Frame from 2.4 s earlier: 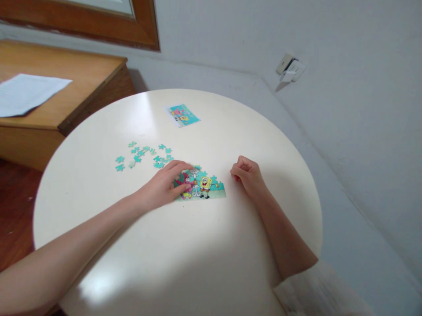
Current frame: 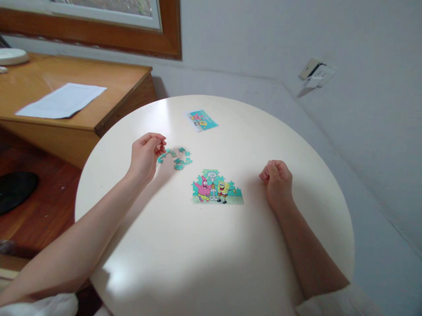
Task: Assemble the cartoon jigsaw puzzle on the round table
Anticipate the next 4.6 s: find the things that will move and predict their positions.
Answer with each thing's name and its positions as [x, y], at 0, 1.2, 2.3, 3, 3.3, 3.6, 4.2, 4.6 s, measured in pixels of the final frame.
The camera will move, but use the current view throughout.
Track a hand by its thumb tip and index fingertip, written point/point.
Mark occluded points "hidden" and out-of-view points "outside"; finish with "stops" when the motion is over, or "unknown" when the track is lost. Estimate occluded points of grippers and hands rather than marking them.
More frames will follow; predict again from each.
right hand: [266, 160]/[269, 167] [261, 163]/[272, 176] [270, 160]/[268, 171] [268, 165]/[268, 167] [268, 165]/[268, 167] [271, 165]/[270, 167] stops

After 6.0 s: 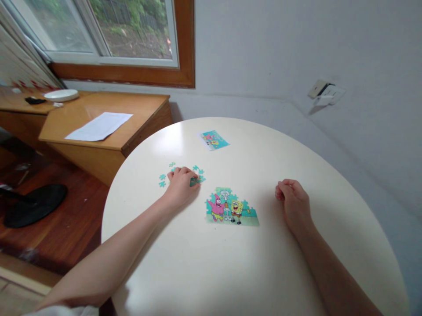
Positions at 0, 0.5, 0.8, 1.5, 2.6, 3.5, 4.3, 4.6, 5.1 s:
small teal jigsaw piece: hidden hidden [194, 181] [194, 177] [195, 166] [193, 166] [195, 169] [196, 169] [202, 175]
left hand: [198, 183]/[198, 181] [195, 183]/[198, 184] [195, 183]/[197, 183] [194, 181]/[198, 182] [197, 168]/[194, 165] [198, 168]/[194, 165] [198, 169]/[198, 167] [199, 170]/[198, 169] [204, 179]/[203, 178]

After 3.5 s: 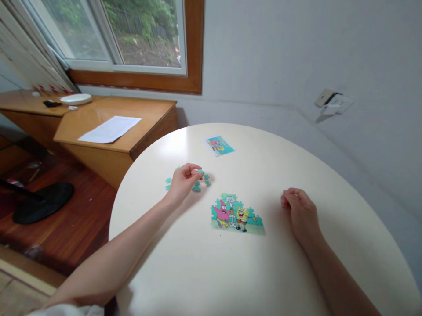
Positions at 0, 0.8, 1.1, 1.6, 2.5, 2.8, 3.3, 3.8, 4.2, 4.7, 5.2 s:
small teal jigsaw piece: [199, 171] [202, 174] [202, 174] [208, 180] [211, 186] [212, 186] [211, 188] [210, 190] [208, 193] stops
left hand: [205, 173]/[201, 171] [204, 174]/[205, 172] [206, 175]/[204, 174] [210, 184]/[209, 183] [208, 191]/[210, 194] [209, 191]/[210, 194] [209, 192]/[210, 194] [206, 192]/[207, 197] [204, 188]/[206, 192] [173, 166]/[177, 166] [175, 170]/[178, 166]

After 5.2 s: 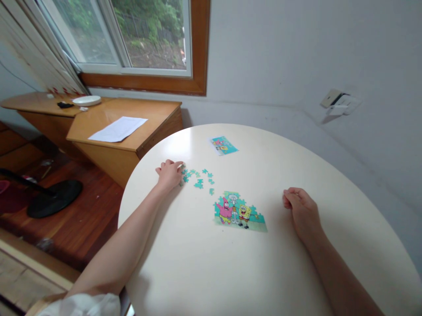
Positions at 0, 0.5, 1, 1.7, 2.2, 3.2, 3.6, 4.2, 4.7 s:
right hand: [283, 190]/[288, 195] [282, 191]/[287, 194] [283, 190]/[287, 195] [283, 190]/[287, 195] [283, 190]/[288, 194] [283, 190]/[288, 195] [284, 191]/[287, 195] [286, 195]/[287, 197] [285, 199]/[289, 202]

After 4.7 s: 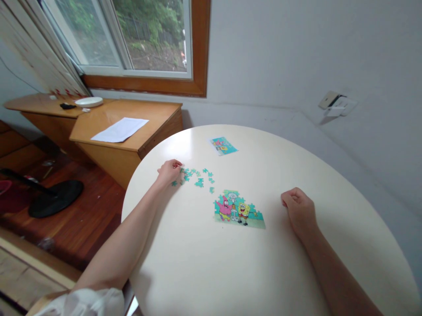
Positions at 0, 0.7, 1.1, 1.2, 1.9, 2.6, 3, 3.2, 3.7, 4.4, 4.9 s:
left hand: [178, 168]/[182, 167] [178, 164]/[182, 164] [180, 166]/[185, 166] [180, 166]/[184, 166] [178, 166]/[183, 166] [178, 170]/[185, 166] [181, 172]/[190, 170] [181, 172]/[189, 171] [182, 173]/[189, 169] stops
right hand: [282, 197]/[286, 200] [279, 195]/[286, 200] [275, 192]/[286, 201] [274, 192]/[286, 203] [273, 193]/[294, 208] [275, 192]/[292, 206] [274, 191]/[290, 205] stops

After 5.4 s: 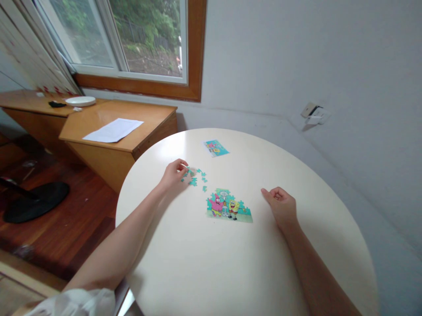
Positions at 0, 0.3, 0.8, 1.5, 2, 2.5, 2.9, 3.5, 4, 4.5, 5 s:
small teal jigsaw piece: [187, 169] [202, 172] [233, 190] [238, 194] [244, 196] [244, 200] [243, 202] stops
left hand: [187, 169]/[188, 168] [204, 173]/[202, 172] [233, 192]/[232, 190] [233, 193]/[234, 193] [247, 240]/[239, 211] [249, 249]/[245, 218] stops
right hand: [260, 189]/[272, 200] [260, 189]/[267, 193] [256, 192]/[247, 184] [240, 197]/[236, 194] [246, 194]/[243, 192] [244, 197]/[243, 197] [244, 200]/[242, 202] [242, 202]/[242, 203] [242, 203]/[241, 202] [242, 202]/[243, 202] [247, 200]/[247, 202]

